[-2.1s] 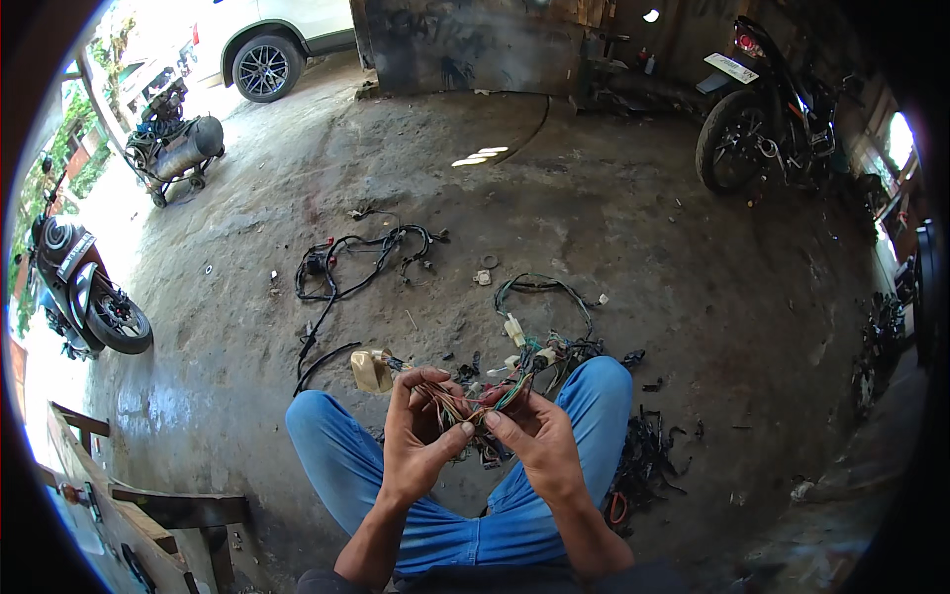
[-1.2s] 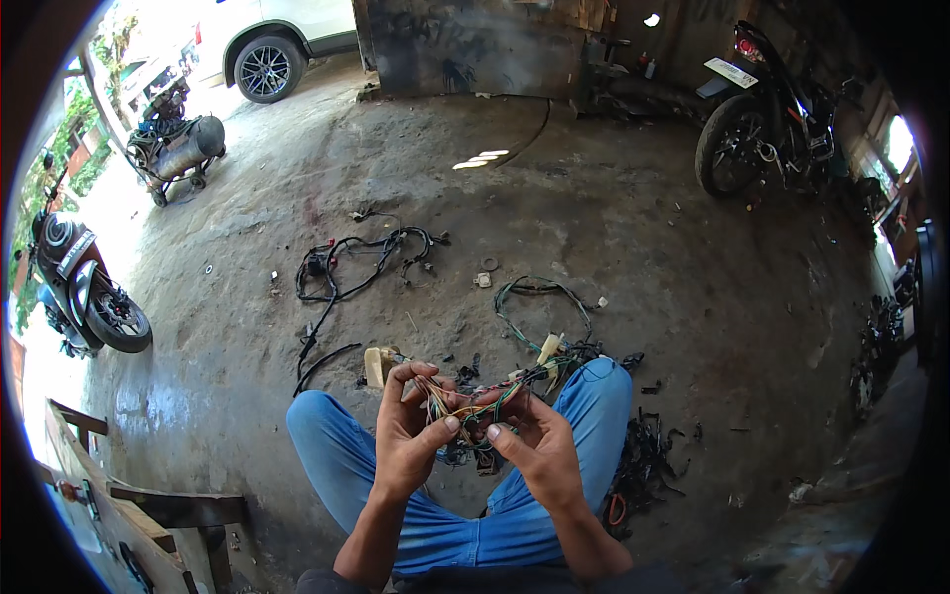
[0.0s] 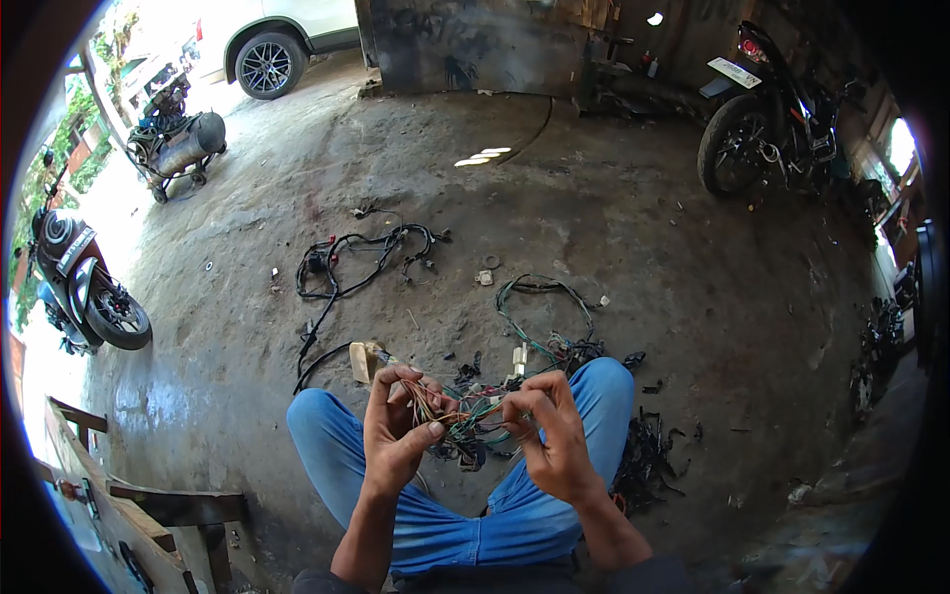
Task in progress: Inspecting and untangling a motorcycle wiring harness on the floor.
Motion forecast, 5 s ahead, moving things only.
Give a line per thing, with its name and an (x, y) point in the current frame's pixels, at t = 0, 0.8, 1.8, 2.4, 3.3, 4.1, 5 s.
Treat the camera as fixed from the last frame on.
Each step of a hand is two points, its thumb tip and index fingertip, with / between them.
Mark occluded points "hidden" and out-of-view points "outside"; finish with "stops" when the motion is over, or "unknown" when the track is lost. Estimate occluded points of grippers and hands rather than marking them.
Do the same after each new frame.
multicolored wiring harness: (472, 422) (475, 420) (491, 419) (468, 415) (455, 425) (459, 429) (462, 417)
left hand: (447, 432)/(418, 374) (442, 428)/(418, 370) (469, 410)/(469, 410) (463, 398)/(465, 394) (453, 424)/(462, 425) (454, 426)/(459, 426) (405, 394)/(367, 368)
right hand: (512, 420)/(508, 409) (534, 433)/(535, 431) (544, 415)/(535, 412) (471, 396)/(474, 387) (459, 419)/(457, 409) (464, 421)/(463, 413) (474, 409)/(475, 401)

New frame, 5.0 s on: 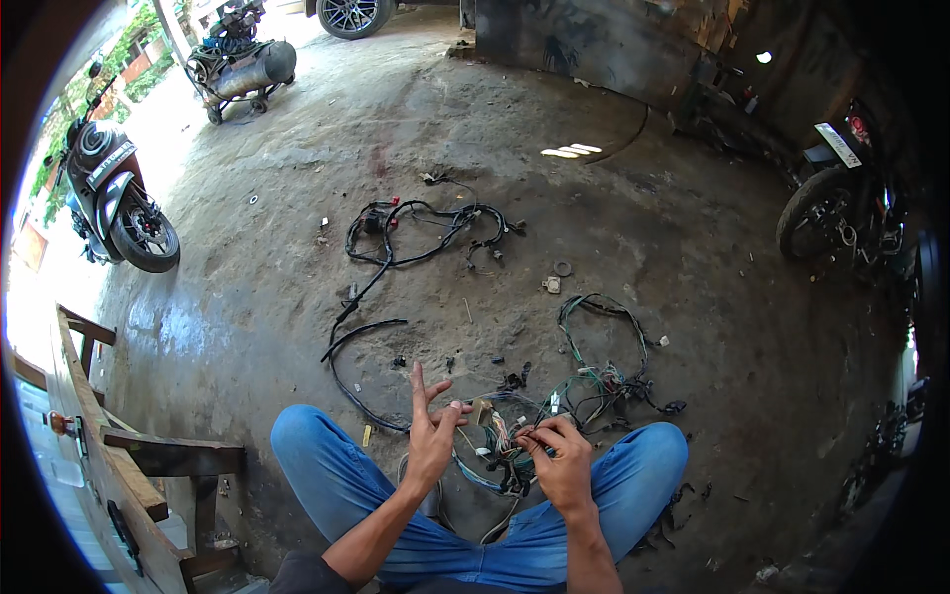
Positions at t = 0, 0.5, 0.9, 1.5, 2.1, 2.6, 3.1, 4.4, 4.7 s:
left hand: (452, 405)/(415, 366) (470, 417)/(458, 385) (497, 441)/(496, 421) (507, 454)/(512, 428) (512, 456)/(512, 440) stops

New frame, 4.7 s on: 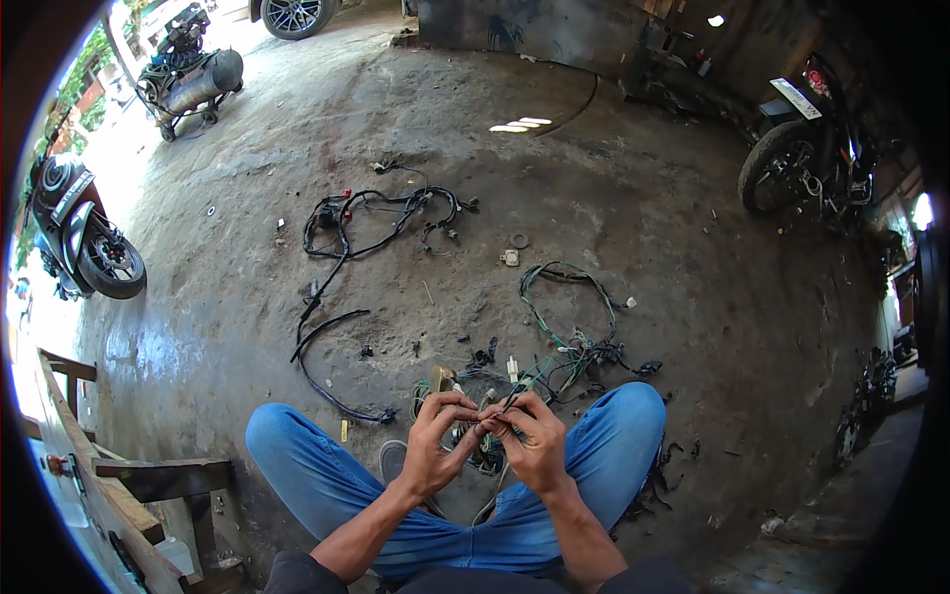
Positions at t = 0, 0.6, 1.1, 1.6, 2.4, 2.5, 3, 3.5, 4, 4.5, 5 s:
multicolored wiring harness: (490, 425) (482, 428) (479, 432) (483, 424) (484, 424) (484, 424) (482, 427) (492, 424) (491, 421) (519, 412) (499, 418)
left hand: (482, 430)/(478, 417) (448, 415)/(438, 387) (393, 378)/(419, 371) (384, 382)/(397, 356) (395, 390)/(406, 382) (396, 389)/(404, 382) (388, 386)/(404, 371) (433, 397)/(453, 377) (439, 395)/(453, 379) (480, 403)/(499, 389) (463, 398)/(505, 407)
right hand: (490, 423)/(489, 413) (492, 421)/(491, 413) (498, 424)/(498, 418) (517, 403)/(522, 400) (519, 404)/(525, 401) (520, 404)/(524, 401) (507, 412)/(510, 408) (527, 399)/(522, 398) (517, 401)/(515, 400) (556, 383)/(551, 381) (534, 368)/(528, 362)

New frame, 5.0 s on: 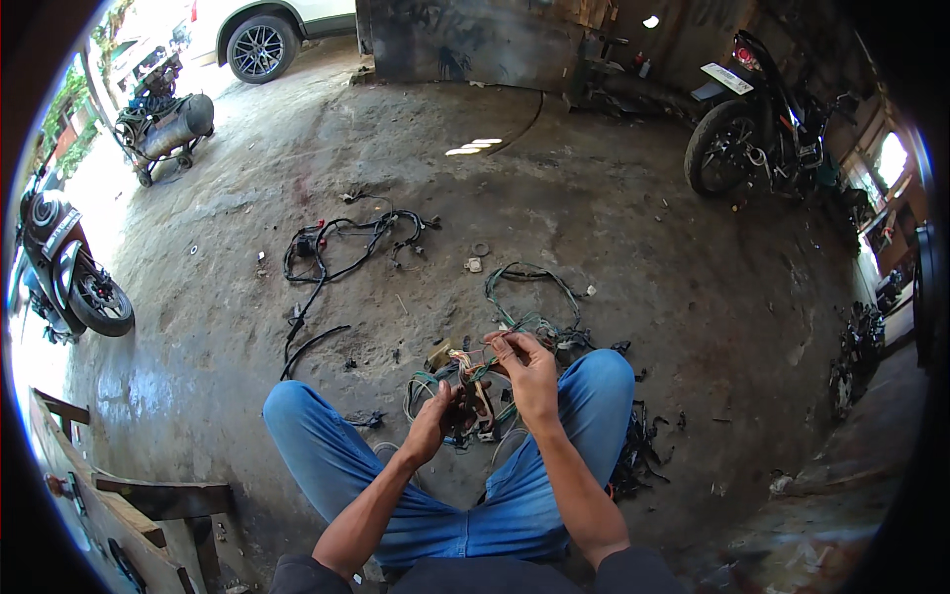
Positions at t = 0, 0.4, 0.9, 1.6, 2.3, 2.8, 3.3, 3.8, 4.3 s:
multicolored wiring harness: (475, 395) (465, 377) (490, 370) (441, 375) (452, 370) (496, 382) (499, 380) (499, 380) (482, 386)
left hand: (440, 381)/(481, 389) (414, 360)/(465, 358) (407, 360)/(443, 347) (395, 359)/(436, 351) (412, 357)/(456, 347) (307, 543)/(297, 471) unknown
right hand: (499, 342)/(494, 339) (531, 348)/(542, 329) (571, 471)/(585, 404) (629, 577)/(584, 574) (468, 400)/(477, 366) (477, 379)/(476, 378) (481, 379)/(482, 377) (479, 381)/(478, 381) (464, 394)/(462, 382)

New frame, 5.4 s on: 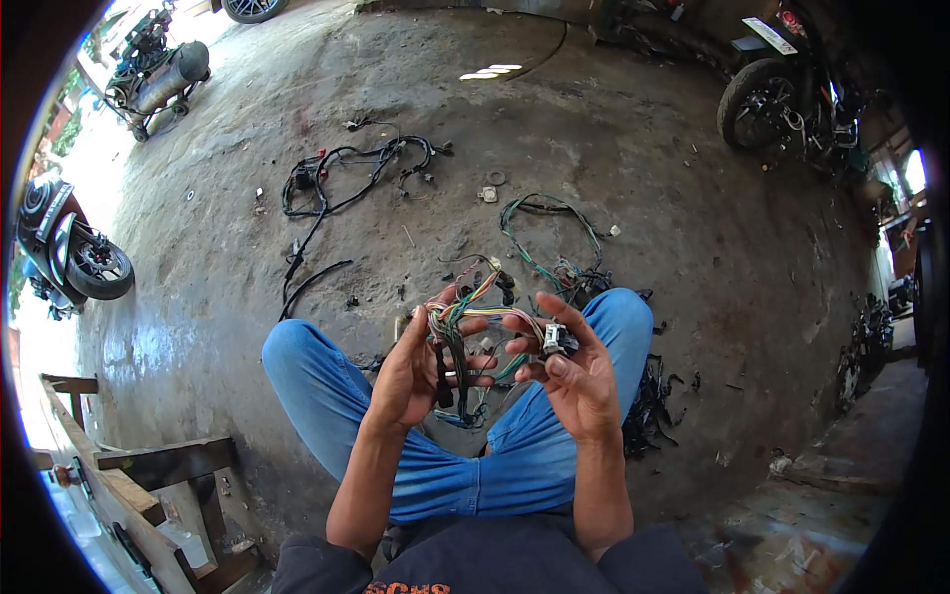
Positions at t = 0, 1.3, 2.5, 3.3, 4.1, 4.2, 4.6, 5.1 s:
multicolored wiring harness: (472, 334) (460, 314) (445, 323) (444, 322) (440, 326) (443, 326) (445, 328) (472, 326)
left hand: (413, 310)/(451, 292) (381, 211)/(400, 218) (416, 266)/(420, 239) (407, 291)/(421, 250) (398, 281)/(408, 253) (400, 282)/(412, 251) (402, 277)/(413, 254) (445, 332)/(456, 339)
right hand: (555, 350)/(544, 293) (493, 357)/(491, 338) (475, 369)/(473, 350) (475, 375)/(470, 355) (468, 372)/(466, 351) (454, 370)/(456, 346) (446, 362)/(445, 347) (455, 340)/(462, 320)

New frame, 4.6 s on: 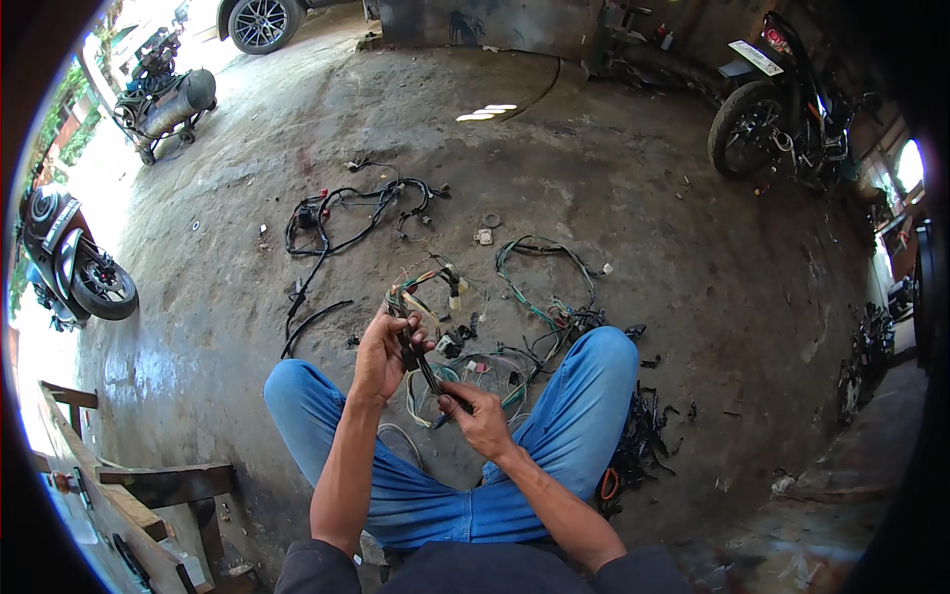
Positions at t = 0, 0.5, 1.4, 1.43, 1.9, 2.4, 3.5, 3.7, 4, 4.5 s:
multicolored wiring harness: (441, 368) (468, 366) (471, 377) (470, 377) (469, 373) (472, 371) (459, 372) (462, 369) (465, 371) (479, 384)
left hand: (401, 320)/(411, 299) (442, 372)/(454, 378) (466, 380)/(464, 381) (466, 381)/(463, 381) (452, 374)/(452, 381) (457, 385)/(459, 394) (439, 365)/(457, 372) (448, 369)/(462, 372) (463, 379)/(471, 376) (476, 404)/(477, 401)
right hand: (442, 401)/(442, 386) (452, 379)/(459, 360) (470, 384)/(468, 378) (469, 386)/(466, 379) (467, 382)/(459, 374) (468, 382)/(457, 373) (457, 412)/(458, 396) (465, 395)/(472, 385) (464, 383)/(471, 380) (477, 331)/(485, 334)

